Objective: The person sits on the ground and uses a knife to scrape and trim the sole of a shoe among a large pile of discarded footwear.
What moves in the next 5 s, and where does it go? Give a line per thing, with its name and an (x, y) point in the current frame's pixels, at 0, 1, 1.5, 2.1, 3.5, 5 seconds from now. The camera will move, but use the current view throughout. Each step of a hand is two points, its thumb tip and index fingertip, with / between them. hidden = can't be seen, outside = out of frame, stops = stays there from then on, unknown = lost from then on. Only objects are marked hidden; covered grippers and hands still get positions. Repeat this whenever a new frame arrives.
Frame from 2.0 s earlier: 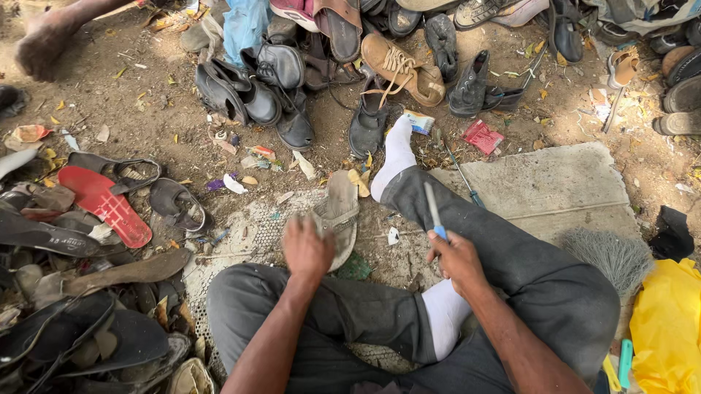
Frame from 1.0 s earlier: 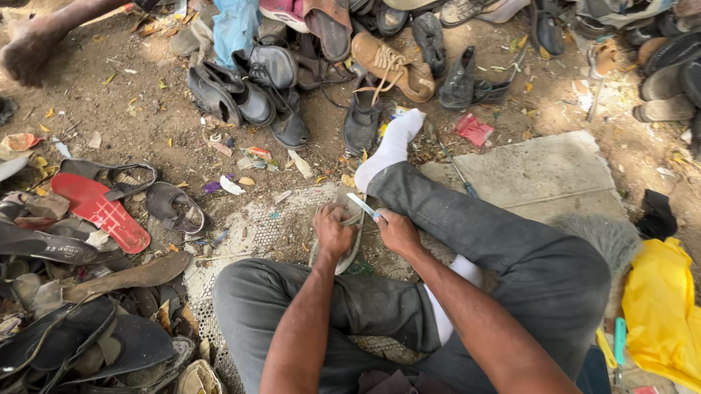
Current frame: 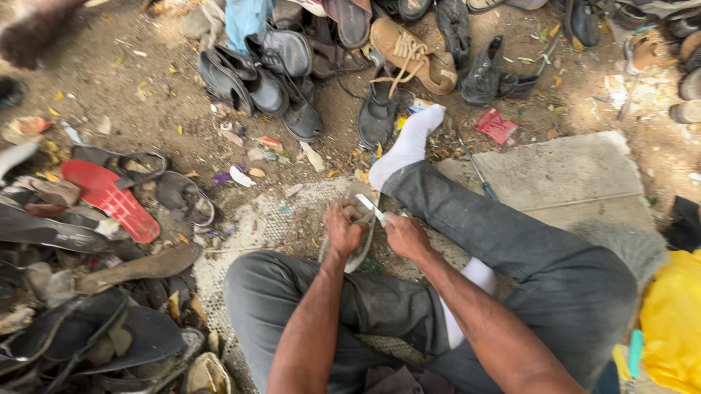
knife with blue handle: (373, 210) (383, 239) (346, 198) (357, 214) (351, 210) (388, 218)
worn grey-beige sandal: (356, 228) (356, 230) (353, 228) (354, 220) (352, 221) (370, 222)
left hand: (371, 227)/(365, 223) (349, 217)/(339, 218) (335, 225)/(332, 222) (334, 225)/(332, 218) (326, 231)/(325, 228) (343, 217)/(342, 208)
right hand: (384, 223)/(386, 221) (389, 254)/(389, 242) (356, 211)/(353, 197) (366, 232)/(364, 217) (358, 228)/(357, 209) (400, 240)/(399, 225)

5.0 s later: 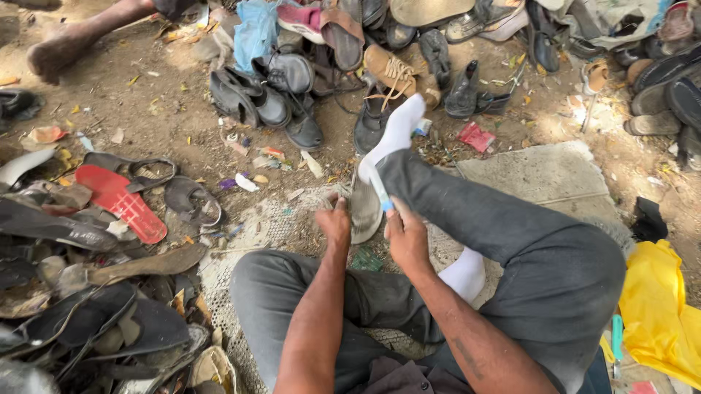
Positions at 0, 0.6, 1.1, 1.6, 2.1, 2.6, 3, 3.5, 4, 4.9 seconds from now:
knife with blue handle: (381, 193) (365, 216) (371, 221) (371, 218) (380, 205) (399, 238) (402, 202) (389, 204) (393, 199) (431, 204)
worn grey-beige sandal: (365, 206) (368, 189) (367, 188) (360, 181) (366, 187) (350, 222) hidden hidden hidden hidden
dusty dark shoe: (232, 97) (232, 97) (232, 97) (232, 97) (232, 97) (232, 97) (232, 97) (232, 97) (262, 94) (317, 190)
black Mary Jane strap shoe: (265, 101) (265, 101) (265, 101) (265, 101) (265, 101) (265, 101) (265, 101) (265, 101) (303, 97) (352, 186)
dusty black buckle shoe: (302, 123) (302, 123) (302, 123) (302, 123) (302, 123) (302, 123) (302, 123) (302, 123) (331, 116) (358, 119)
left hand: (340, 203)/(339, 196) (323, 197)/(334, 202) (316, 205)/(331, 210) (269, 204)/(277, 202) (316, 205)/(319, 206) (338, 212)/(340, 211) (137, 322)/(124, 327) (308, 117)/(271, 92) (325, 118)/(302, 108) (323, 189)/(309, 192)
right hand: (392, 212)/(392, 200) (380, 230)/(375, 218) (383, 237)/(378, 222) (378, 237)/(377, 224) (359, 213)/(369, 216) (383, 254)/(396, 256) (390, 219)/(392, 233) (380, 210)/(391, 207) (385, 201)/(395, 206) (421, 220)/(423, 228)

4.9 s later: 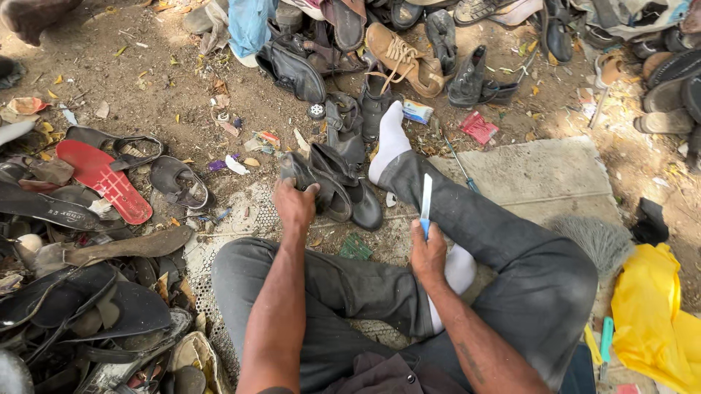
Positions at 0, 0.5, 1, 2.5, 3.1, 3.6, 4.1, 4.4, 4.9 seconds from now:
knife with blue handle: (426, 208) (424, 223) (481, 269) (406, 209) (407, 195) (396, 217) (386, 236) (398, 255) (396, 248)
dusty dark shoe: (314, 188) (332, 220) (373, 216) (369, 211) (372, 210) (374, 209) (377, 208) (383, 217) (380, 212)
black Mary Jane strap shoe: (348, 186) (354, 162) stops
left hand: (318, 188)/(305, 190) (339, 239)/(324, 229) (378, 236)/(365, 231) (383, 208)/(375, 223) (384, 208)/(379, 222) (383, 208)/(379, 220) (382, 207)/(378, 213) (386, 228)/(384, 227) (390, 235)/(379, 235)
right hand: (415, 223)/(417, 231) (420, 242)/(416, 248) (476, 296)/(460, 300) (409, 219)/(409, 219) (416, 206)/(413, 203) (396, 215)/(396, 214) (389, 244)/(392, 248) (399, 257)/(397, 254) (397, 248)/(398, 247)

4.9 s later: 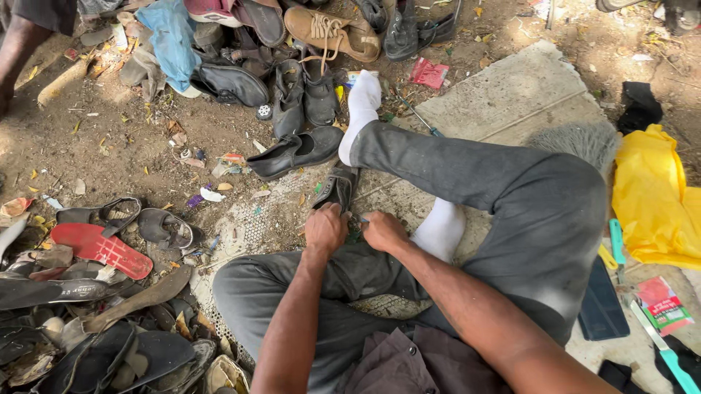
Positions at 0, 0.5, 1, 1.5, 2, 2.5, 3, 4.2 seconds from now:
knife with blue handle: (363, 224) (357, 208) (364, 223) (383, 245) (374, 241) (355, 196) (315, 168) (329, 188)
dusty dark shoe: (335, 195) (337, 194) (338, 193) (346, 195) (349, 196) (332, 204) (320, 201) (321, 206)
left hand: (350, 214)/(340, 217) (350, 205)/(344, 214) (350, 199)/(345, 212) (345, 196)/(350, 207) (330, 199)/(337, 192) (318, 205)/(287, 199) (303, 196)/(302, 202) (299, 204)/(299, 209)
right hand: (363, 224)/(365, 222) (366, 218)/(366, 216) (374, 230)/(370, 222) (383, 261)/(389, 257) (376, 255)/(376, 256) (369, 211)/(365, 193) (334, 179)/(328, 168) (345, 197)/(339, 188)

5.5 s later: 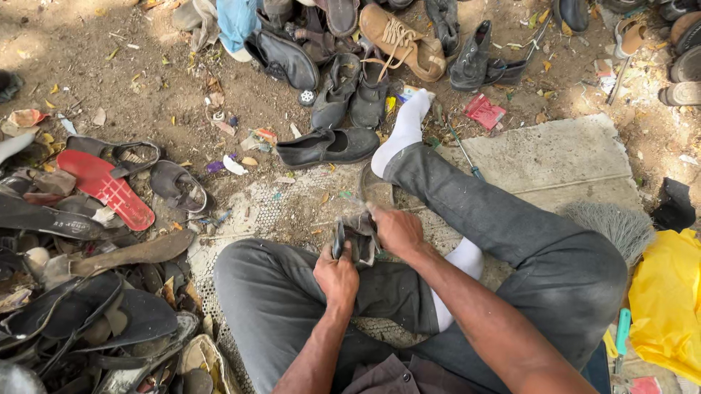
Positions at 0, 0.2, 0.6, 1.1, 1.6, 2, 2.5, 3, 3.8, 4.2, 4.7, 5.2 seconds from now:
knife with blue handle: (361, 205) (358, 204) (391, 234) (413, 257) (399, 204) (427, 236) outside (431, 209) (385, 196) (376, 195) (372, 196) (363, 211)
dusty dark shoe: (367, 217) (367, 217) (387, 208) (387, 208) (384, 203) (408, 228) hidden hidden hidden hidden hidden hidden
black Mary Jane strap shoe: (328, 148) (328, 148) (328, 148) (328, 148) (328, 148) (343, 132) (340, 135) (355, 194) (353, 193) (354, 190) stops
left hand: (346, 243)/(345, 246) (349, 246)/(346, 245) (353, 252)/(350, 249) (327, 303)/(323, 294) (243, 250)/(239, 241) (333, 157)/(324, 138) (339, 156)/(325, 145) (367, 207)/(349, 204) (366, 194)/(360, 191) (367, 192)/(363, 193) (367, 190)/(363, 194) (358, 189)/(356, 194)
right hand: (379, 218)/(370, 206) (377, 212)/(369, 202) (413, 247)/(399, 231) (432, 271)/(421, 251) (399, 222)/(411, 223) (422, 252)/(422, 251) outside (444, 227)/(436, 236) (393, 212)/(398, 210) (388, 204)/(388, 197) (384, 212)/(382, 211) (363, 226)/(363, 231)

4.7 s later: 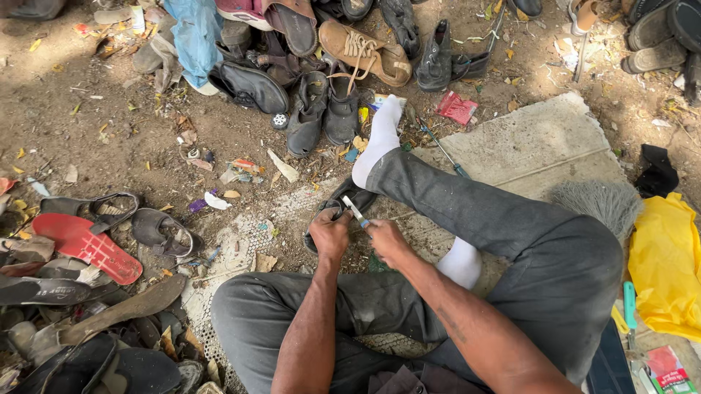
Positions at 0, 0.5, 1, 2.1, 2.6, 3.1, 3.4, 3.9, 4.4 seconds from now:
knife with blue handle: (357, 214) (349, 231) (357, 270) (372, 269) (377, 278) (426, 274) (402, 226) (394, 237) (384, 240)
black Mary Jane strap shoe: (341, 209) (338, 210) (349, 216) (380, 220) (375, 222) (390, 234) (342, 214) (326, 215) (323, 213)
left hand: (350, 211)/(347, 215) (341, 211)/(340, 217) (342, 238)/(341, 237) (374, 225)/(374, 225) (353, 256)/(357, 256) (403, 278)/(404, 275) (393, 230)/(387, 227) (373, 208)/(367, 206) (363, 204)/(359, 207)
right hand: (371, 228)/(369, 227) (352, 246)/(353, 251) (360, 278)/(362, 283) (373, 275)/(365, 285) (379, 286)/(374, 290) (424, 275)/(427, 280) (405, 232)/(411, 235) (399, 246)/(401, 242) (389, 253)/(394, 254)

